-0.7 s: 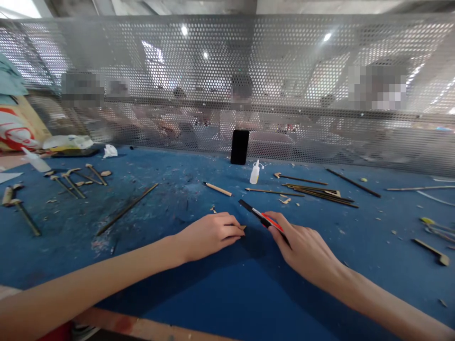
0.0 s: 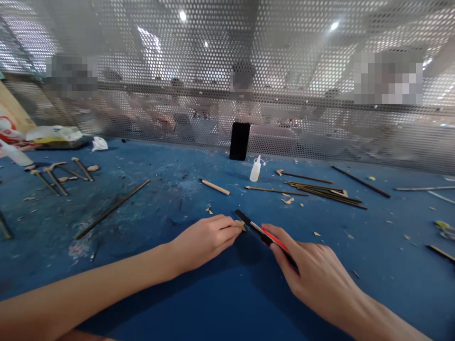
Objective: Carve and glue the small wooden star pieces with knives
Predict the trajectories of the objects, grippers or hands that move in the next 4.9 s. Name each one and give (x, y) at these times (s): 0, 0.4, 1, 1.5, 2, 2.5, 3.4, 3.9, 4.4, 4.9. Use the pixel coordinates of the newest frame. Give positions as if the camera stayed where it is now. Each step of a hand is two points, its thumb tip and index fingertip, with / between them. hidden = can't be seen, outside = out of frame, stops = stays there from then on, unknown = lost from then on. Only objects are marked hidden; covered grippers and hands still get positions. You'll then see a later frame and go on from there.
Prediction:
red and black utility knife: (267, 238) (264, 239) (260, 245) (263, 252) (261, 246) (262, 250) (259, 247) (256, 233) (257, 242) (260, 246)
left hand: (237, 238)/(243, 234) (237, 236)/(242, 234) (237, 239)/(242, 235) (231, 240)/(240, 235) (232, 238)/(237, 238) (233, 237)/(237, 239) (237, 229)/(235, 228) (238, 215)/(236, 220) (241, 223)/(235, 220) (237, 217)/(236, 221)
right hand: (277, 245)/(265, 226) (275, 249)/(261, 228) (271, 256)/(257, 233) (282, 274)/(260, 245) (275, 263)/(257, 237) (276, 268)/(259, 241) (272, 265)/(256, 237) (263, 245)/(260, 224) (263, 253)/(260, 228) (265, 257)/(260, 232)

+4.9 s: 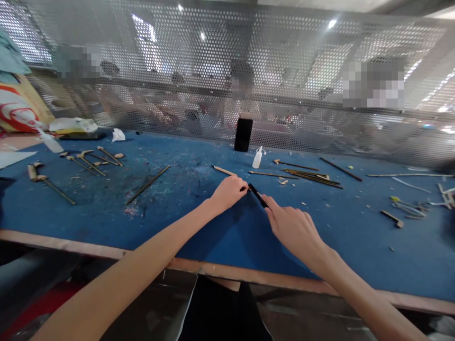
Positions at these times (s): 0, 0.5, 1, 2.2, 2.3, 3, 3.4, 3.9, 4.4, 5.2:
red and black utility knife: (264, 205) (266, 207) (266, 206) (267, 204) (266, 204) (264, 202) (260, 203) (260, 198) (260, 199) (256, 199)

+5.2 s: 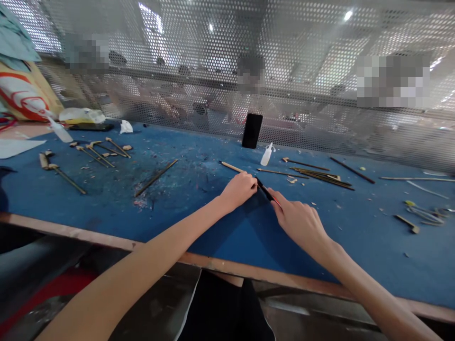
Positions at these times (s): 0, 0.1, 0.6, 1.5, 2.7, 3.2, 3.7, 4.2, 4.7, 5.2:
red and black utility knife: (269, 197) (272, 200) (269, 195) (265, 192) (296, 187) stops
left hand: (256, 186)/(253, 189) (255, 185)/(253, 190) (255, 186)/(254, 189) (255, 186)/(253, 190) (301, 195)/(317, 196) (287, 255)/(301, 259) (241, 213)/(261, 203) (247, 210)/(267, 203) (246, 210)/(266, 204) (242, 231)/(271, 219)
right hand: (275, 202)/(270, 190) (278, 207)/(273, 194) (273, 199)/(269, 188) (270, 197)/(267, 187) (267, 229)/(246, 214) (303, 218)/(286, 196) (312, 225)/(310, 233) (311, 221)/(294, 220) (296, 216)/(284, 213) (292, 224)/(312, 229)

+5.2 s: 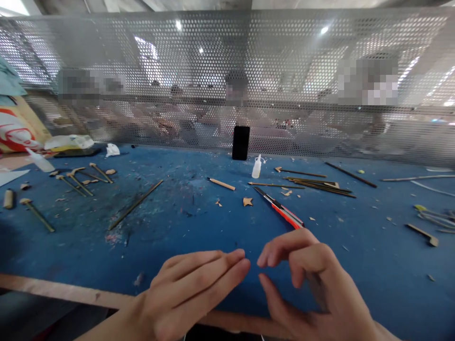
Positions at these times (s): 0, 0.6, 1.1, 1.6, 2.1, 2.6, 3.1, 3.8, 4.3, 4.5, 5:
wooden-handled carving knife: (222, 184) (222, 184) (222, 184) (222, 184) (231, 170) (281, 191) (275, 219) (270, 223) (268, 222) (267, 225) (262, 227)
left hand: (209, 283)/(244, 265) (217, 279)/(249, 262) (238, 250)/(254, 238) (247, 225)/(249, 222) (240, 204)/(243, 202) (252, 210)/(248, 205) (244, 209)/(244, 205) (240, 214)/(243, 210) (239, 215)/(244, 214) stops
right hand: (272, 271)/(293, 285) (258, 261)/(283, 271) (267, 238)/(283, 238) (263, 195)/(265, 191) (238, 176)/(239, 171) (278, 188)/(274, 190) (264, 209)/(266, 213) (260, 216)/(261, 218) (257, 216)/(259, 220) (255, 219)/(256, 221) (253, 220)/(258, 226)

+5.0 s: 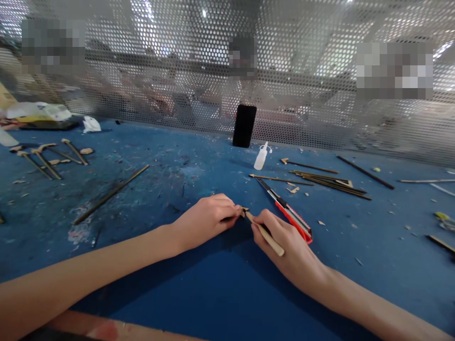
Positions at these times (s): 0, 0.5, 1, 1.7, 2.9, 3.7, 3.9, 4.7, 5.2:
wooden-handled carving knife: (264, 233) (265, 232) (266, 232) (271, 233) (267, 215) (275, 206) (258, 179) (240, 191) (238, 192)
left hand: (240, 217)/(243, 220) (240, 218)/(243, 219) (240, 219)/(244, 218) (240, 220)/(244, 219) (237, 220)/(238, 222) (232, 217)/(242, 219) stops
right hand: (255, 228)/(260, 236) (254, 227)/(262, 237) (254, 228)/(261, 237) (257, 226)/(269, 234) (255, 205)/(254, 207) (262, 201)/(261, 215) (254, 170)/(254, 176) (238, 169)/(254, 196) (238, 173)/(251, 201)

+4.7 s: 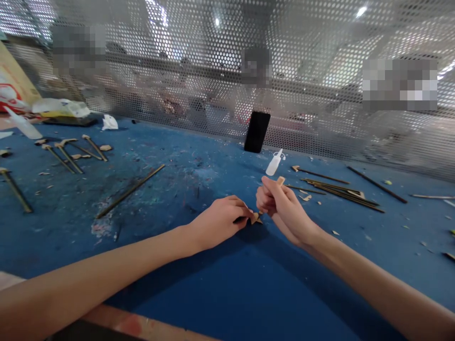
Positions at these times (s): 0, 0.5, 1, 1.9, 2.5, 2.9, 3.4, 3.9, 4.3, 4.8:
small wooden star piece: (255, 218) (256, 219) (256, 217) (261, 228) (261, 227) (261, 228) (255, 224) (256, 223) (263, 218) (266, 221)
wooden-handled carving knife: (272, 197) (271, 198) (276, 197) (284, 200) (282, 203) (283, 205) (277, 204) (292, 186) (281, 232) (283, 237)
left hand: (246, 218)/(255, 223) (246, 219)/(255, 223) (278, 161)/(278, 174) (260, 228)/(262, 225) (259, 229)/(260, 227) (261, 228)/(261, 228) (254, 227)/(254, 221) (256, 226)/(253, 220) (254, 220)/(259, 222) (258, 223)/(263, 224)
right hand: (263, 175)/(278, 202) (263, 179)/(274, 207) (267, 177)/(276, 202) (276, 174)/(296, 198) (274, 179)/(289, 209) (272, 182)/(285, 215) (268, 182)/(283, 209) (279, 171)/(295, 197) (275, 228)/(269, 220) (278, 230)/(272, 225)

